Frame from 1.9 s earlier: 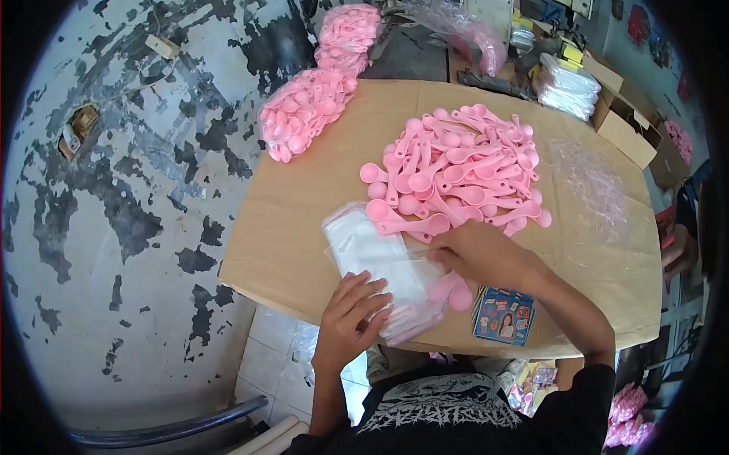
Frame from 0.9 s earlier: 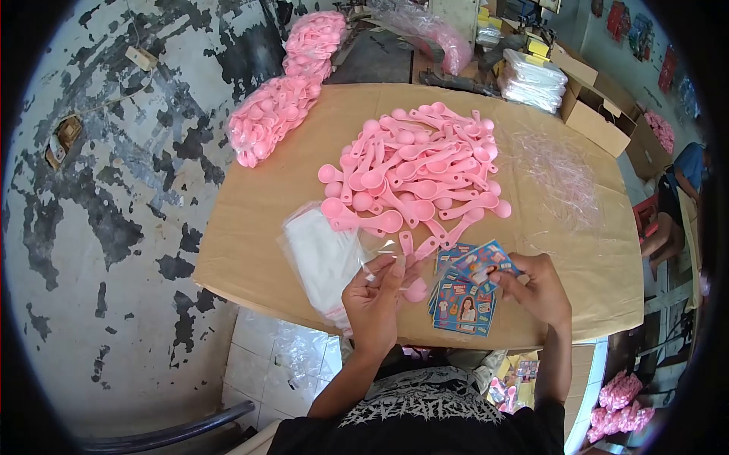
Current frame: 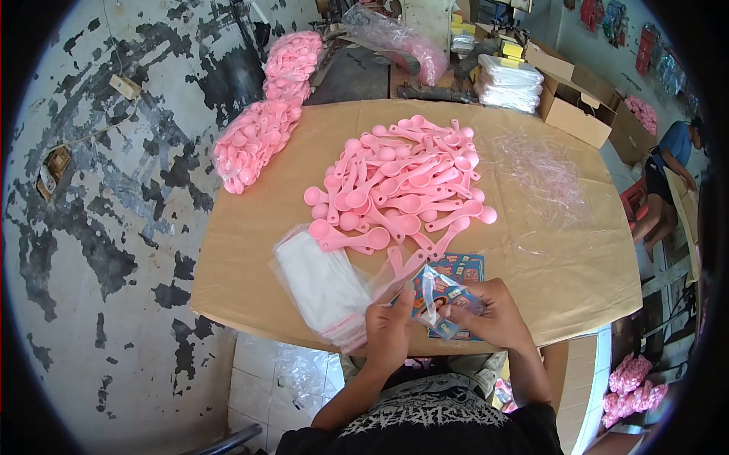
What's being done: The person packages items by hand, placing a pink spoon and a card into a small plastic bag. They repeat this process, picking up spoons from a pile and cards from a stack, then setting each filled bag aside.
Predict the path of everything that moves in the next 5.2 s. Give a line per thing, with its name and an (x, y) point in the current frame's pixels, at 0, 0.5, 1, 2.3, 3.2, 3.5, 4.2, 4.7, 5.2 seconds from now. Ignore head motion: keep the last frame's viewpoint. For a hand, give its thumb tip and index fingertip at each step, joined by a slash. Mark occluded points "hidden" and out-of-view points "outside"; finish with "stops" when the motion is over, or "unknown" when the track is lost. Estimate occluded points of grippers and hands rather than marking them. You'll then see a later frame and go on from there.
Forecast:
clear plastic bag: (408, 287) (409, 304) (379, 321) (324, 311) (454, 303) (453, 329) (463, 328) (469, 326) (473, 302)
blue printed card with yellow back: (440, 293) (416, 303) (374, 321) (307, 314) (450, 322) (453, 347) (451, 353) (460, 347) (464, 319)
pink plastic spoon: (409, 267) (409, 267) (409, 267) (441, 258) (463, 294) (453, 323) (466, 332) (476, 328) (482, 284)
left hand: (411, 291)/(420, 277) (408, 304)/(415, 280) (402, 331)/(408, 289) (330, 311)/(305, 288) (462, 309)/(418, 251) (455, 331)/(470, 302) (449, 315)/(450, 289) (445, 299)/(466, 283) (455, 278)/(468, 250)
right hand: (444, 308)/(439, 295) (429, 315)/(439, 314) (416, 324)/(412, 312) (481, 260)/(470, 249) (480, 273)/(493, 271) (480, 274)/(479, 254) (472, 301)/(473, 284) (574, 268)/(574, 252) (482, 297)/(477, 273)

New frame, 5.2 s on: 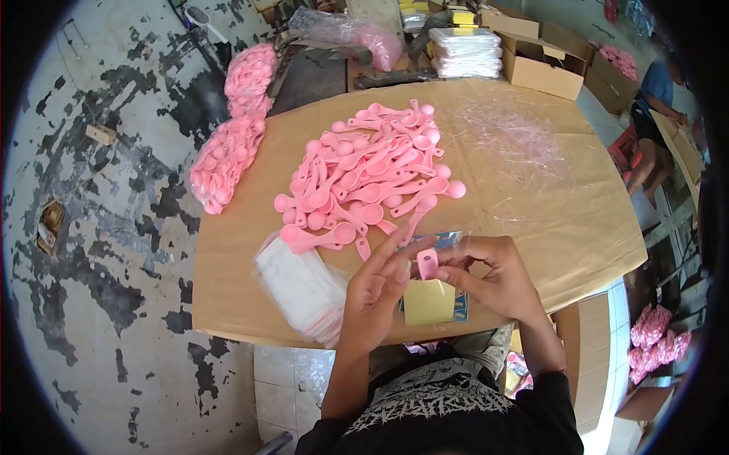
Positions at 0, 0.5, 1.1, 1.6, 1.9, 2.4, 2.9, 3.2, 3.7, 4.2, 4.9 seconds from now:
clear plastic bag: (431, 284) (420, 292) (420, 295) (421, 292) (447, 303) hidden hidden hidden hidden hidden hidden
blue printed card with yellow back: (429, 303) (420, 308) (420, 305) (419, 303) (445, 315) hidden hidden hidden hidden hidden hidden
pink plastic spoon: (428, 266) (421, 280) (415, 275) (410, 270) (439, 285) hidden hidden hidden hidden hidden hidden
clear plastic bag: hidden hidden hidden hidden hidden (312, 285) (365, 266) (368, 280) (353, 274) (387, 288) (367, 340)
blue printed card with yellow back: (441, 299) (441, 299) (441, 299) (441, 299) (441, 299) (441, 299) (441, 299) (438, 300) (445, 260) (408, 285) (354, 344)
left hand: (402, 262)/(416, 232) (407, 276)/(413, 250) (403, 279)/(413, 272) (411, 279)/(404, 275) (389, 296)/(386, 265) (332, 326)/(330, 312) (349, 345)/(335, 310) (360, 279)/(375, 263) (357, 267)/(363, 250) (392, 284)/(401, 270) (370, 346)/(364, 301)
right hand: (442, 278)/(433, 254) (440, 282)/(426, 266) (458, 277)/(444, 275) (470, 272)/(448, 260) (457, 299)/(445, 272) (345, 280)/(349, 264) (385, 251)/(379, 245) (437, 292)/(435, 270) (452, 271)/(451, 261) (423, 300)/(416, 288) (389, 330)/(386, 322)

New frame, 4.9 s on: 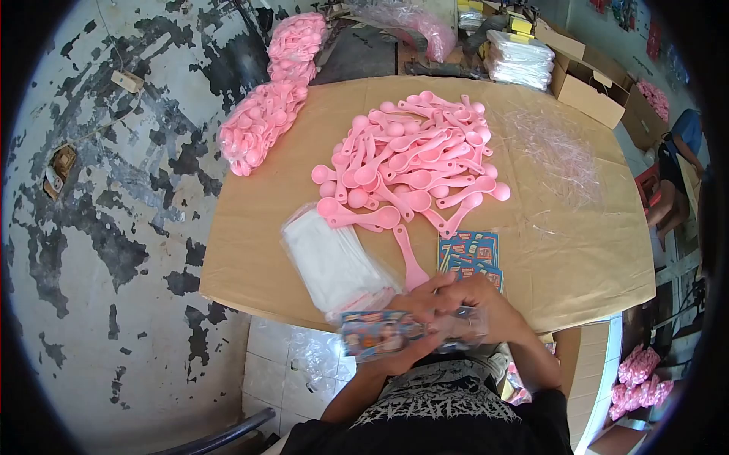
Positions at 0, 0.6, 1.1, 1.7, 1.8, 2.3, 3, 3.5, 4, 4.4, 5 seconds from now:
clear plastic bag: (410, 332) (327, 303) (387, 299) (413, 275) (422, 274) (479, 281) (470, 306) (461, 307) (454, 319) (476, 309) (474, 305)
blue printed card with yellow back: (382, 333) (300, 309) (355, 301) (387, 274) (394, 275) (427, 298) (469, 326) (453, 331) (446, 341) (442, 340) (437, 338)
pink plastic spoon: (409, 257) (399, 243) (422, 290) (423, 285) (429, 285) (479, 282) (480, 298) (473, 306) (467, 313) (477, 332) (474, 324)
left hand: (414, 339)/(416, 291) (344, 311)/(318, 267) (393, 304)/(377, 256) (377, 264)/(390, 235) (376, 264)/(395, 228) (485, 302)/(462, 245) (472, 315)/(476, 283) (462, 316)/(467, 282) (436, 291)/(447, 268) (458, 304)/(473, 280) (452, 302)/(458, 275)
right hand: (433, 324)/(431, 315) (439, 222)/(421, 213) (473, 288)/(458, 271) (479, 300)/(494, 268) (471, 297)/(483, 281) (501, 254)/(505, 257) (486, 273)/(480, 249) (480, 266)/(470, 243) (462, 277)/(458, 261) (501, 262)/(511, 248) (478, 279)/(481, 268)

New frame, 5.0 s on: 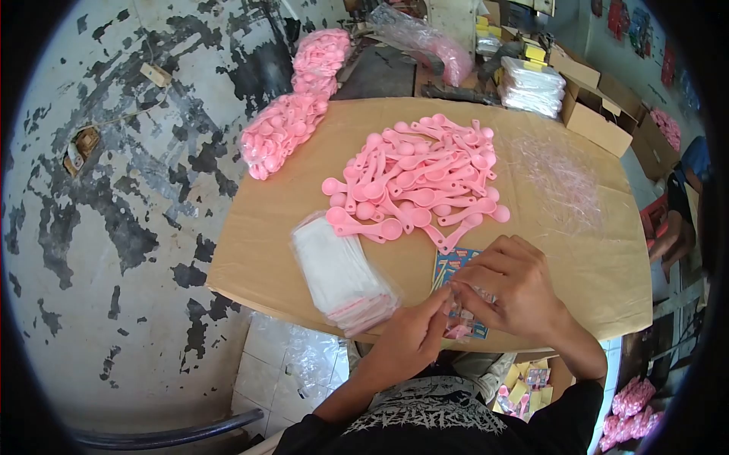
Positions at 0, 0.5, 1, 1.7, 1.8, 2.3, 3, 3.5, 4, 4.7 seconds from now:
clear plastic bag: (460, 314) (432, 314) (441, 296) (456, 288) (458, 291) (463, 294) (549, 331) hidden hidden hidden
blue printed card with yellow back: (424, 341) (420, 338) (438, 313) (455, 305) (456, 301) (461, 301) (550, 336) hidden hidden hidden
pink plastic spoon: (458, 330) (439, 319) (465, 278) (466, 270) (466, 266) (472, 268) hidden hidden hidden hidden
clear plastic bag: hidden hidden hidden hidden hidden hidden hidden (337, 264) (340, 264) (381, 263)
left hand: (441, 310)/(449, 286) (414, 293)/(437, 273) (431, 272)/(453, 257) (442, 277)/(448, 256) (447, 269)/(458, 254) (437, 270)/(456, 268) (355, 310)/(354, 289) (348, 311)/(342, 291) (347, 309)/(346, 295) (367, 314)/(370, 283)
right hand: (464, 288)/(468, 279) (573, 214)/(567, 208) (458, 282)/(456, 267) (477, 268)/(465, 255) (482, 266)/(468, 254) (499, 272)/(483, 271) (559, 301)/(554, 284) (371, 286)/(376, 272) (389, 274)/(394, 265) (416, 285)/(415, 283)

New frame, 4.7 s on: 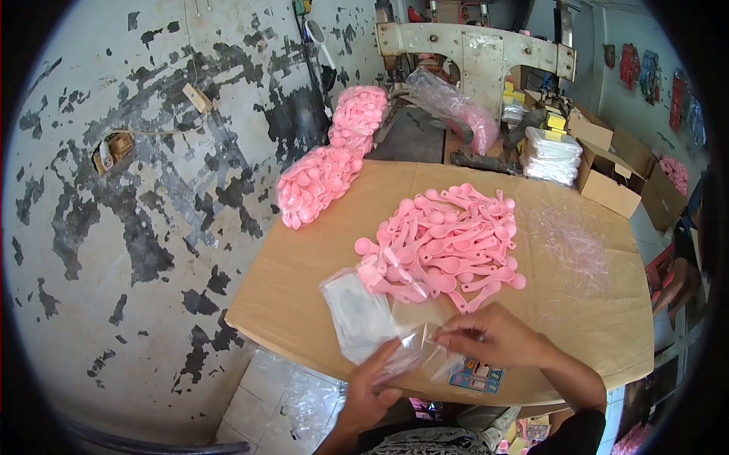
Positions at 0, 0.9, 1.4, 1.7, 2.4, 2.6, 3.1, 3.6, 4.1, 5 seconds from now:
clear plastic bag: (419, 324) (432, 318) (462, 333) (449, 356) (427, 339) (436, 336) (433, 332) (437, 332) (444, 336) (519, 305)
blue printed card with yellow back: (477, 373) (498, 323) (471, 329) (445, 354) (408, 338) (414, 336) (409, 333) (411, 334) (420, 337) (505, 306)
pink plastic spoon: (483, 296) (483, 296) (483, 296) (483, 296) (471, 298) (471, 298) (526, 301) (530, 325) (504, 328) (529, 311)
left hand: (399, 367)/(402, 340) (435, 319)/(440, 301) (462, 340)/(467, 324) (427, 341)/(443, 317) (437, 345)/(424, 307) (445, 342)/(431, 307) (437, 336)/(422, 302) (435, 337)/(421, 309) (443, 342)/(427, 307) (444, 352)/(434, 299)
right hand: (447, 344)/(445, 343) (509, 334)/(505, 329) (486, 348)/(483, 342) (467, 357)/(463, 350) (487, 303)/(484, 291) (485, 307)/(480, 293) (532, 293)/(531, 298) (555, 291)/(530, 317) (557, 289)/(526, 311) (536, 303)/(543, 297)

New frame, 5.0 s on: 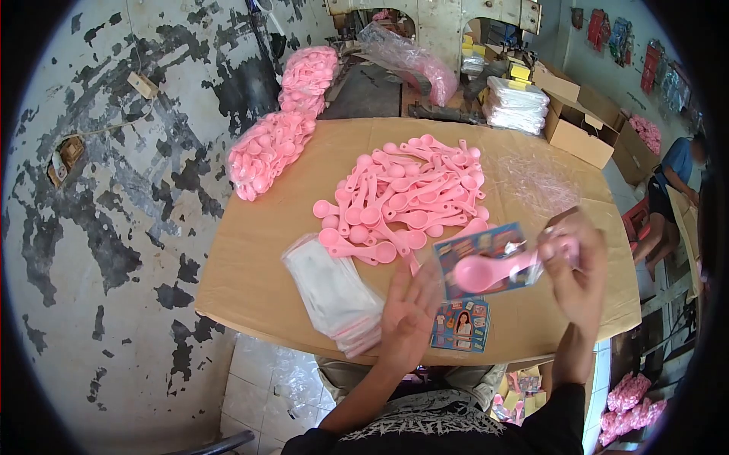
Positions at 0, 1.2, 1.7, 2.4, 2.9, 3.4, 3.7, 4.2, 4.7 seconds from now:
clear plastic bag: (501, 259) (456, 299) (452, 308) (451, 332) (446, 297) (452, 288) (449, 295) (456, 291) (458, 291)
blue printed card with yellow back: (483, 260) (456, 310) (451, 327) (449, 347) (443, 311) (453, 303) (449, 305) (456, 300) (457, 299)
pink plastic spoon: (510, 264) (453, 290) hidden hidden (436, 282) (443, 269) (448, 269) (455, 265) (457, 265)
left hand: (420, 316)/(403, 258) (445, 313)/(456, 284) (440, 293)/(442, 262) (434, 308)/(443, 278) (427, 268)/(437, 247) (425, 271)/(432, 255) (432, 276)/(438, 259) (429, 289)/(425, 254) outside
right hand: (519, 255)/(525, 248) (475, 280)/(477, 271) (459, 279)/(456, 259) (554, 230)/(560, 233) (480, 281)/(472, 263) (456, 275)/(445, 261) (458, 276)/(448, 261) (465, 273)/(457, 262) (466, 271)/(458, 261)

